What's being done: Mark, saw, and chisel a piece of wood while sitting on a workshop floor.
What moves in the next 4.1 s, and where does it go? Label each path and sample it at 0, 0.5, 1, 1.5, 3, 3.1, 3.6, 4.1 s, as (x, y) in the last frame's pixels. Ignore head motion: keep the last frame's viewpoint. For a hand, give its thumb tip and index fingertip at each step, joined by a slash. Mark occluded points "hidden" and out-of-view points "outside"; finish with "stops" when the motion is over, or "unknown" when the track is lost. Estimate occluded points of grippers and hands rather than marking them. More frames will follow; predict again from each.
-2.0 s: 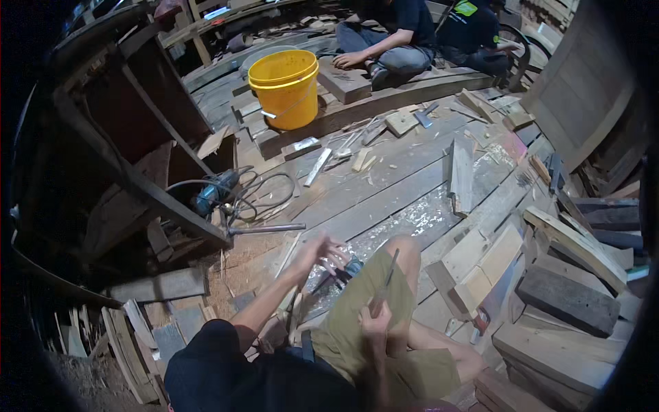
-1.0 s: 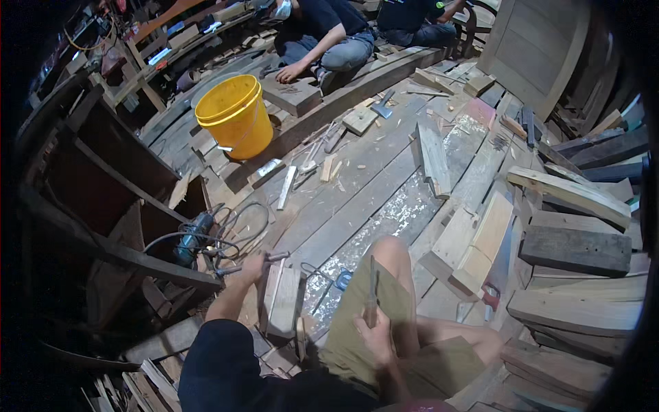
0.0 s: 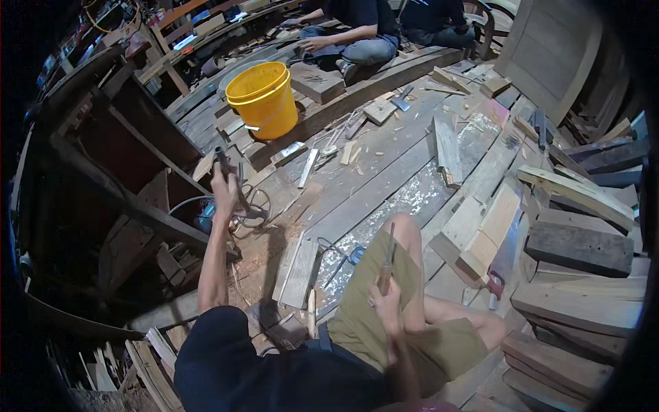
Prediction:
claw hammer with metal handle: (233, 183) (289, 214) (257, 197) (228, 193) (348, 192) (342, 196) (337, 213) (345, 221)
wooden-handled chisel: (387, 266) (388, 266) (392, 259) (389, 262) (402, 262) (399, 261) (369, 235) (353, 199)
left hand: (231, 173)/(229, 167) (292, 216)/(299, 202) (275, 191)/(282, 178) (226, 147)/(226, 154) (344, 158)/(340, 176) (339, 162)/(335, 180) (327, 187)/(330, 197) (355, 216)/(354, 217)
right hand: (368, 284)/(375, 285) (369, 286)/(377, 287) (372, 280)/(380, 280) (370, 283)/(377, 283) (382, 281)/(384, 281) (381, 281)/(382, 279) (357, 255)/(358, 250) (347, 231)/(365, 212)

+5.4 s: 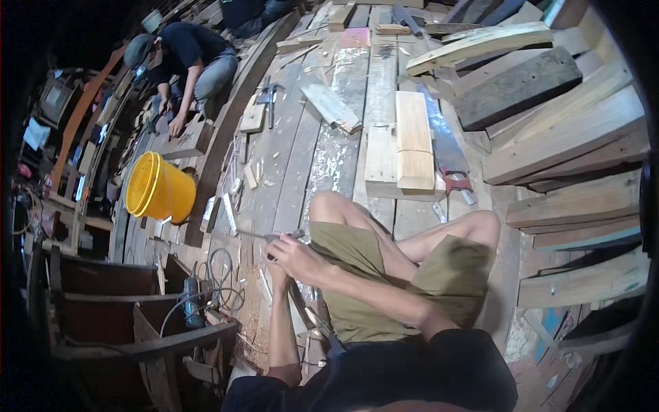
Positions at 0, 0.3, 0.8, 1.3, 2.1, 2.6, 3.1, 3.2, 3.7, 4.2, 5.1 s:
claw hammer with metal handle: (282, 250) (270, 245) (276, 240) (281, 243) (285, 242) (295, 188) (512, 195) (513, 199) (494, 182) (492, 180) (487, 183)
wooden-handled chisel: (272, 237) (256, 233) (254, 232) (257, 240) (224, 239) (208, 293) (366, 224) (374, 218) (371, 219) (388, 135) (404, 125)
left hand: (285, 244)/(282, 240) (277, 232)/(277, 229) (269, 230)/(268, 230) (277, 242)/(267, 234) (232, 241)/(226, 232) (201, 285)/(194, 274) (340, 234)/(366, 205) (351, 234)/(374, 200) (359, 201)/(378, 215) (404, 114)/(405, 122) (421, 110)/(414, 113)
right hand: (277, 261)/(266, 250) (433, 221)/(356, 277) (490, 365)/(316, 381) (271, 271)/(252, 253) (265, 249)/(271, 240) (284, 146)/(294, 180) (542, 160)/(528, 191) (548, 174)/(535, 202) (526, 157)/(515, 186) (503, 155)/(495, 171) (505, 163)/(500, 182)

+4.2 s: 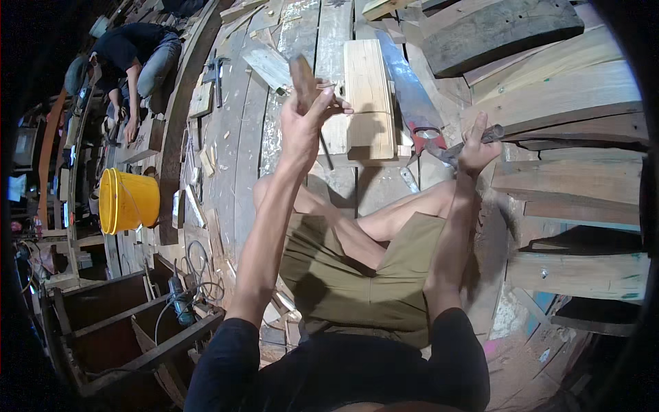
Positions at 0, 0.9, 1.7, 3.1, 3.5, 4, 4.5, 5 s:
claw hammer with metal handle: (468, 145) (462, 150) (463, 149) (468, 174) (464, 190) (535, 233) (469, 224) (451, 182)
wooden-handled chisel: (312, 111) (344, 88) (369, 95) (375, 112) (378, 113) (382, 114) (387, 111) (387, 117)
left hand: (328, 81)/(335, 88) (364, 65)/(356, 70) (387, 75)/(382, 90) (389, 89)/(383, 98) (392, 90)/(385, 102) (397, 91)/(386, 103) (410, 99)/(401, 109) (409, 108)/(400, 116)
right hand: (483, 115)/(472, 134) (486, 126)/(479, 148) (483, 125)/(476, 142) (484, 174)/(468, 168) (463, 213)/(458, 196) (493, 264)/(500, 257) (440, 246)/(444, 247) (435, 219)/(443, 215)

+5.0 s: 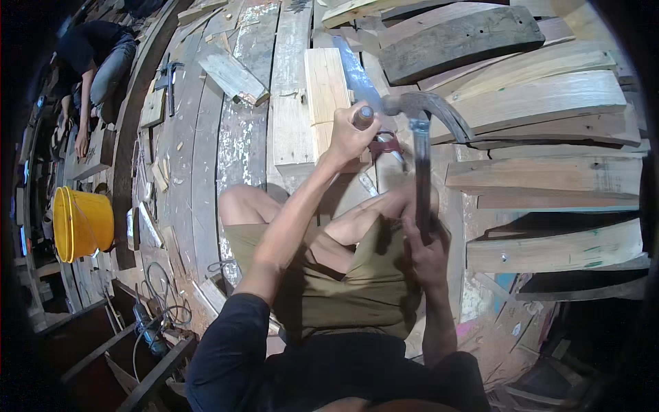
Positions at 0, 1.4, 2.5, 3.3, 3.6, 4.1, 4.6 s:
claw hammer with metal handle: (422, 185) (417, 178) (421, 162) (424, 150) (410, 166) (429, 145) (435, 152)
wooden-handled chisel: (357, 126) (348, 113) (352, 115) (348, 112) stops
left hand: (379, 117)/(369, 125) (365, 103)/(363, 105) (370, 102)/(364, 106) (364, 101)/(361, 104) (369, 101)/(365, 105) (363, 105)/(359, 109) (363, 106)/(358, 114)
right hand: (410, 220)/(416, 215) (406, 222)/(414, 215) (419, 205)/(426, 199) (423, 205)/(426, 181) (426, 207)/(432, 200) (442, 192)/(448, 190) (448, 196)/(454, 199)

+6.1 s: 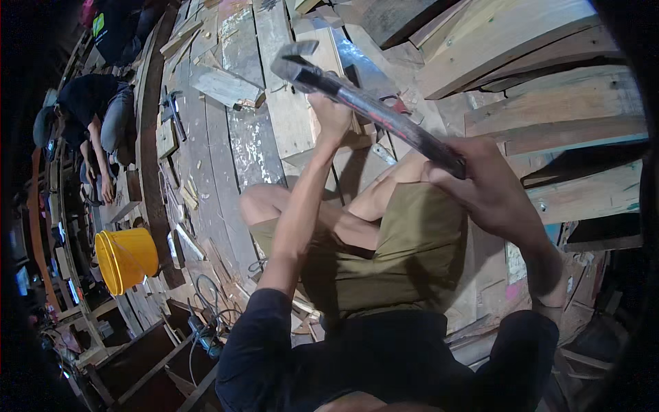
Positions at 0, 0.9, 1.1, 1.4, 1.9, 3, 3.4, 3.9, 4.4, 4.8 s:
claw hammer with metal handle: (393, 122) (469, 145) (458, 155) (434, 155) (430, 165) (440, 187) (444, 186) (442, 188) (442, 180) (461, 162)
wooden-handled chisel: (333, 103) (334, 96) (330, 92) (329, 94) (328, 83) (309, 84) (320, 83) (323, 85) (333, 82) (317, 84)
left hand: (349, 86)/(348, 85) (348, 89)/(325, 70) (347, 85)/(334, 74) (342, 71)/(337, 81) (334, 55)/(330, 61) (308, 52)/(314, 71) (328, 58)/(330, 77) (329, 60)/(333, 79) (341, 63)/(341, 76) (320, 59)/(324, 73)
right hand: (443, 172)/(448, 162) (455, 179)/(460, 190) (446, 182)/(449, 185) (424, 174)/(430, 184) (419, 187)/(426, 197) (429, 206)/(439, 213) (432, 208)/(442, 215) (431, 209)/(440, 218) (430, 203)/(439, 210) (445, 186)/(456, 197)

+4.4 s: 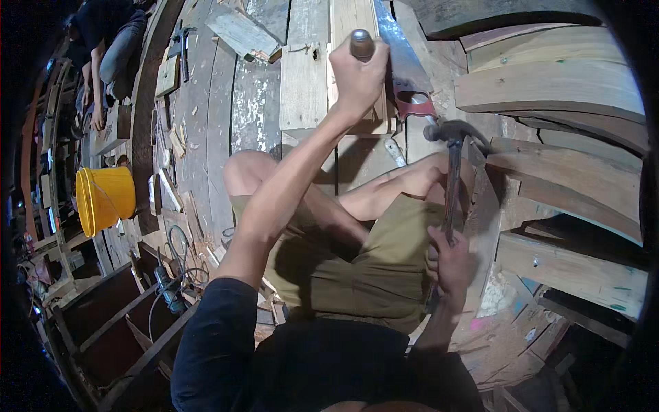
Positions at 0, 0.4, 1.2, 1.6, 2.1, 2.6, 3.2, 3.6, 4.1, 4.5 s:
claw hammer with metal handle: (450, 208) (478, 201) (447, 208) (463, 228) (452, 235) (447, 229) (445, 229) (482, 207) (487, 167) (492, 161)
wooden-handled chisel: (364, 62) (344, 59) (319, 116) (332, 100) (313, 79) (354, 53) (365, 61) (370, 71) (373, 70) (357, 63)
left hand: (380, 43)/(375, 57) (358, 31)/(356, 49) (336, 112)/(322, 122) (348, 100)/(334, 98) (318, 40)/(318, 67) (376, 36)/(372, 58) (387, 46)/(379, 66) (392, 56)/(387, 68) (395, 52)/(388, 67) (380, 47)/(373, 63)
right hand: (429, 229)/(436, 238) (453, 222)/(459, 236) (428, 227)/(432, 241) (441, 242)/(446, 251) (432, 247)/(440, 259) (429, 243)/(437, 256) (426, 244)/(434, 255) (458, 229)/(458, 241) (460, 208)/(471, 228) (468, 217)/(469, 211)

